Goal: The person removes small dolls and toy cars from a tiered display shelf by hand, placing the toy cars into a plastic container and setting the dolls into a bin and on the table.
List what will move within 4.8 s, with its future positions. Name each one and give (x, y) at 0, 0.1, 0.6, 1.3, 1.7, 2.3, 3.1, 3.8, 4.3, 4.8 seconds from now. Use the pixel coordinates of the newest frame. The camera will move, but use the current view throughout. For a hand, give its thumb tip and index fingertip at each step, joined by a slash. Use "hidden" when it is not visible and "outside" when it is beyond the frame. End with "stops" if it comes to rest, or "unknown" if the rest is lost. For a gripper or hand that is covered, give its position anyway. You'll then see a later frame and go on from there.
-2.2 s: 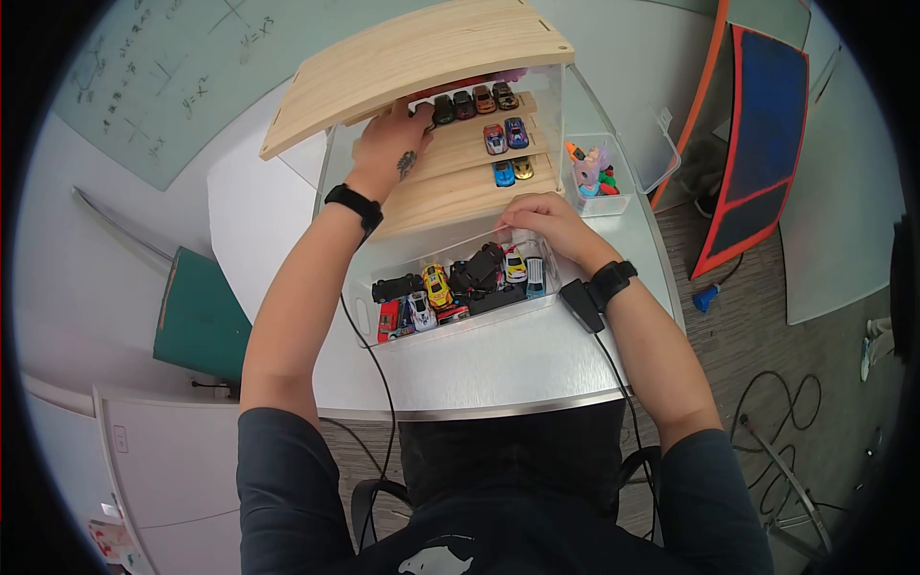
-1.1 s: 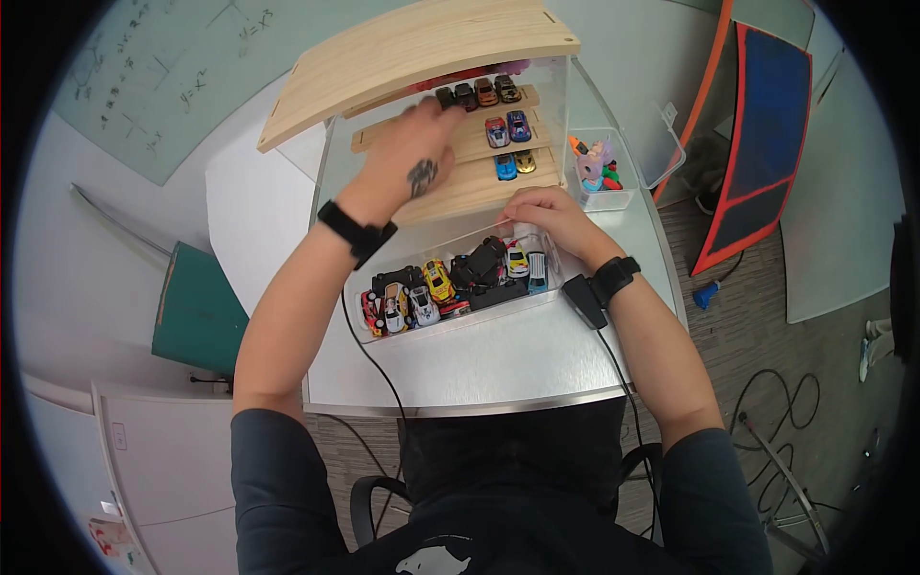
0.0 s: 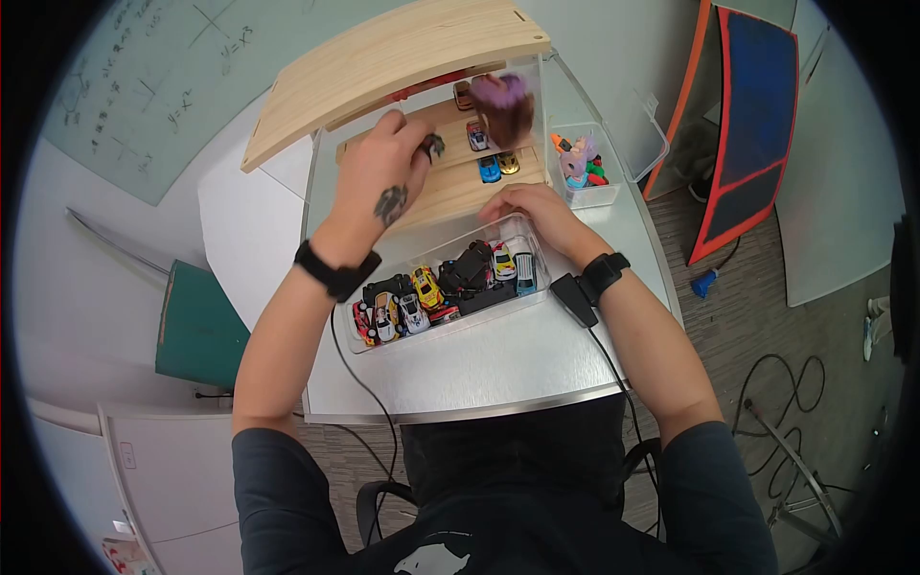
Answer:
dark green toy car: (430, 144) (447, 181) (458, 261) (480, 276) stops
black toy car: (437, 145) (459, 175) (528, 272) stops
dark blue toy car: (497, 126) (497, 126) (497, 126) (497, 126) (498, 129) (490, 163) (420, 277) stops
doll in purple dress: (502, 103) (502, 103) (502, 103) (439, 228) (439, 223) (439, 223) (439, 223) (439, 223) (417, 234) (371, 238)
left hand: (420, 154)/(430, 133) (437, 184)/(450, 158) (472, 267)/(487, 255) (434, 205)/(439, 213) (474, 137)/(499, 118) (469, 162)/(480, 143) (336, 229)/(342, 240) (337, 231)/(342, 244) (317, 229)/(326, 238) (313, 226)/(323, 230)
right hand: (505, 195)/(488, 215) (507, 191)/(486, 206) (500, 194)/(485, 214) (504, 200)/(493, 206) (501, 204)/(490, 212) (500, 207)/(489, 215) (491, 208)/(485, 221) (483, 215)/(458, 183) (445, 235)/(434, 219) (403, 246)/(397, 226)

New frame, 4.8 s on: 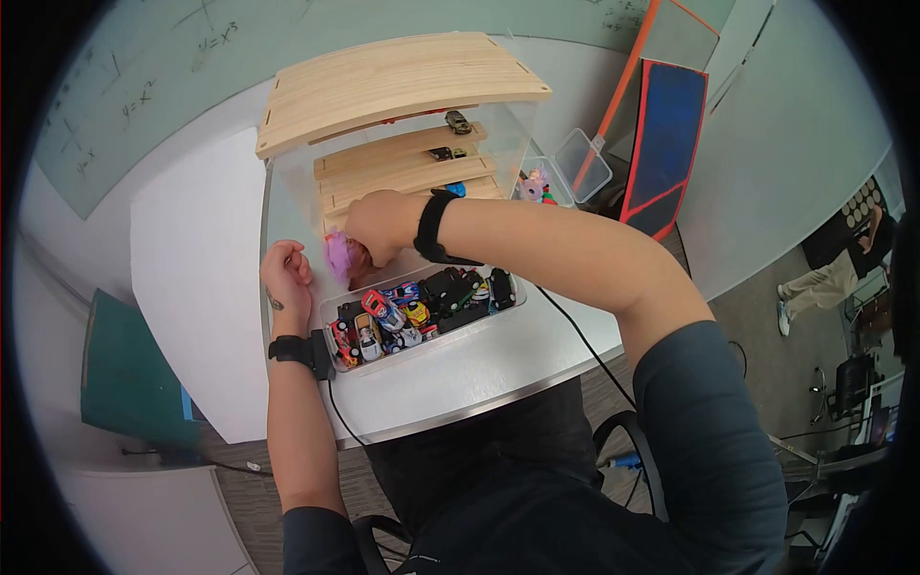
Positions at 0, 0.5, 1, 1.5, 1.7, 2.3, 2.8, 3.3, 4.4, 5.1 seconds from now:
orange toy car: (441, 152) (441, 152) (441, 152) (441, 152) (441, 152) (441, 152) (435, 151) hidden (428, 161) (420, 162)
light blue toy car: (454, 190) (454, 188) (454, 186) (461, 194) (471, 209) (447, 317) stops
doll in purple dress: (346, 257) (340, 280) stops
right hand: (384, 264)/(375, 245) (406, 204)/(396, 201) (464, 207)/(443, 194) (472, 214)/(465, 210) (487, 219)/(486, 216) (473, 257)/(452, 243) (430, 178)/(430, 155) (410, 164)/(431, 161) (426, 171)/(427, 154) (423, 172)/(429, 159)

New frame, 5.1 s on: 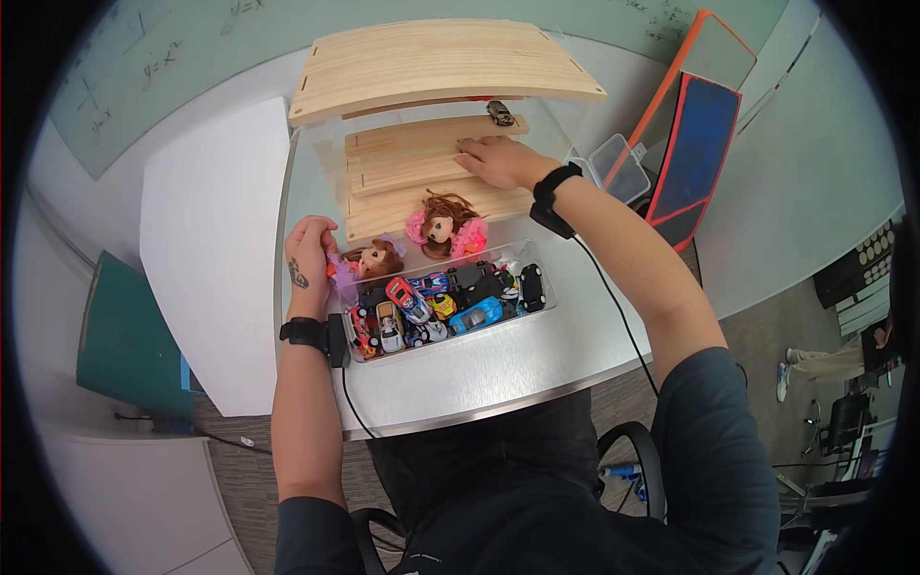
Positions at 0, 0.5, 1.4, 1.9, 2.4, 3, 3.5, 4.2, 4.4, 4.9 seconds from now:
orange toy car: (455, 150) (449, 150) (450, 150) (443, 151) (445, 151) (445, 152) (457, 167) (473, 187) (477, 193) (505, 222)
right hand: (460, 160)/(466, 148) (458, 163)/(458, 150) (458, 157)/(467, 156) (452, 158)/(459, 152) (447, 155)/(456, 150) (448, 157)/(453, 149) (458, 156)/(454, 153) (460, 158)/(456, 155) (464, 159)/(463, 156) (500, 229)/(490, 213)

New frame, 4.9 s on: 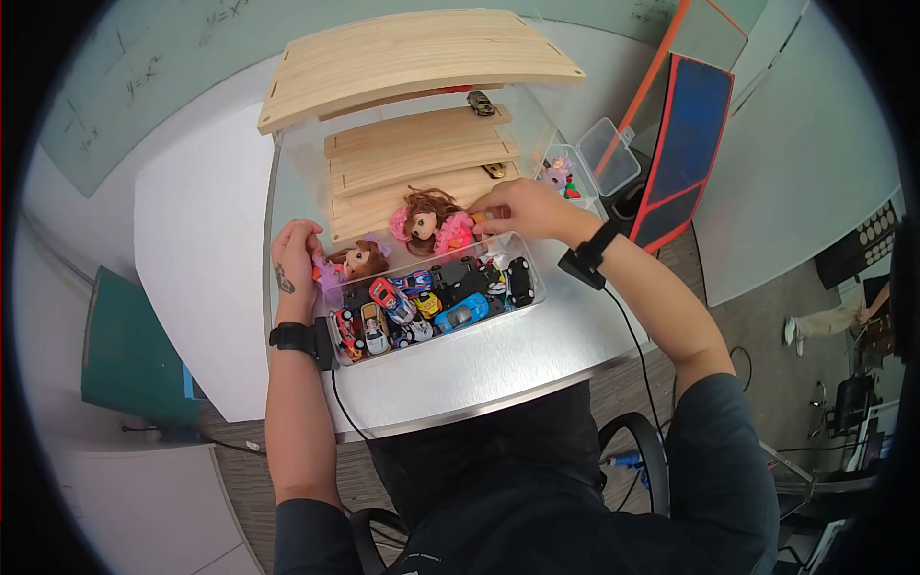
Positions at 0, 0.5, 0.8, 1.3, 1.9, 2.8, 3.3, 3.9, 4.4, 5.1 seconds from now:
orange toy car: (490, 214) (510, 207) (444, 298) stops
dark olive patterned toy car: (480, 103) (480, 103) (480, 103) (480, 103) (480, 103) (476, 99) (510, 245) (491, 257) stops
yellow-gold toy car: (494, 170) (494, 170) (494, 170) (487, 176) (490, 187) (484, 282) stops
doll in pink dress: (433, 224) (433, 224) (433, 224) (433, 224) (433, 224) (433, 224) (433, 224) (419, 230) (418, 238) (418, 238)
doll in red dress: (456, 89) (456, 89) (456, 89) (456, 89) (456, 89) (456, 89) (456, 89) (456, 89) (451, 90) (503, 221)
right hand: (484, 222)/(474, 206) (510, 210)/(503, 193) (488, 194)/(486, 180) (493, 196)/(496, 184) (510, 211)/(504, 187) (464, 120)/(474, 115) (527, 252)/(516, 236) (410, 232)/(412, 228) (440, 96)/(448, 82) (529, 224)/(515, 221)

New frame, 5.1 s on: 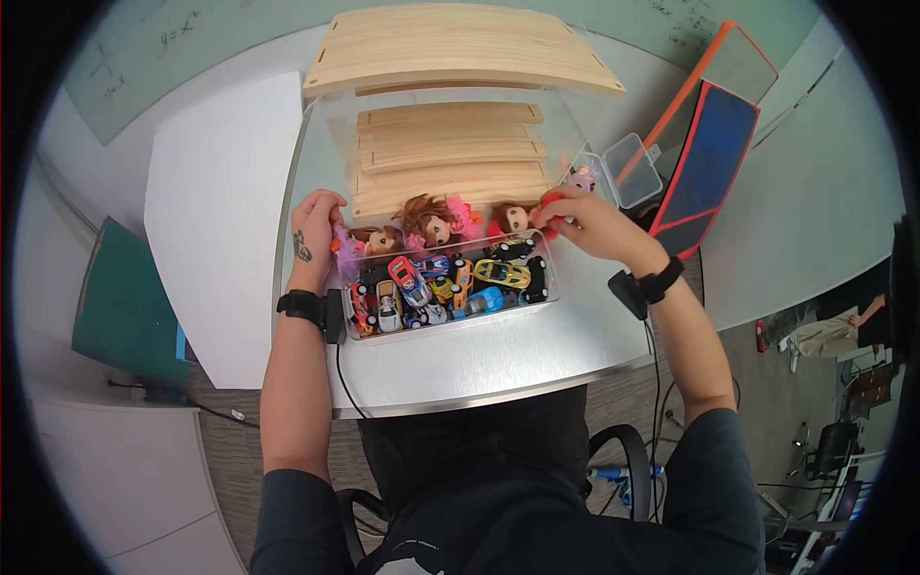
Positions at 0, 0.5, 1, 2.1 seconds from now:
left hand: (333, 196)/(341, 203) (333, 199)/(341, 205) (331, 196)/(341, 205) (305, 241)/(317, 256)
right hand: (552, 224)/(539, 219) (541, 202)/(531, 180) (524, 214)/(522, 180) (533, 223)/(528, 184)

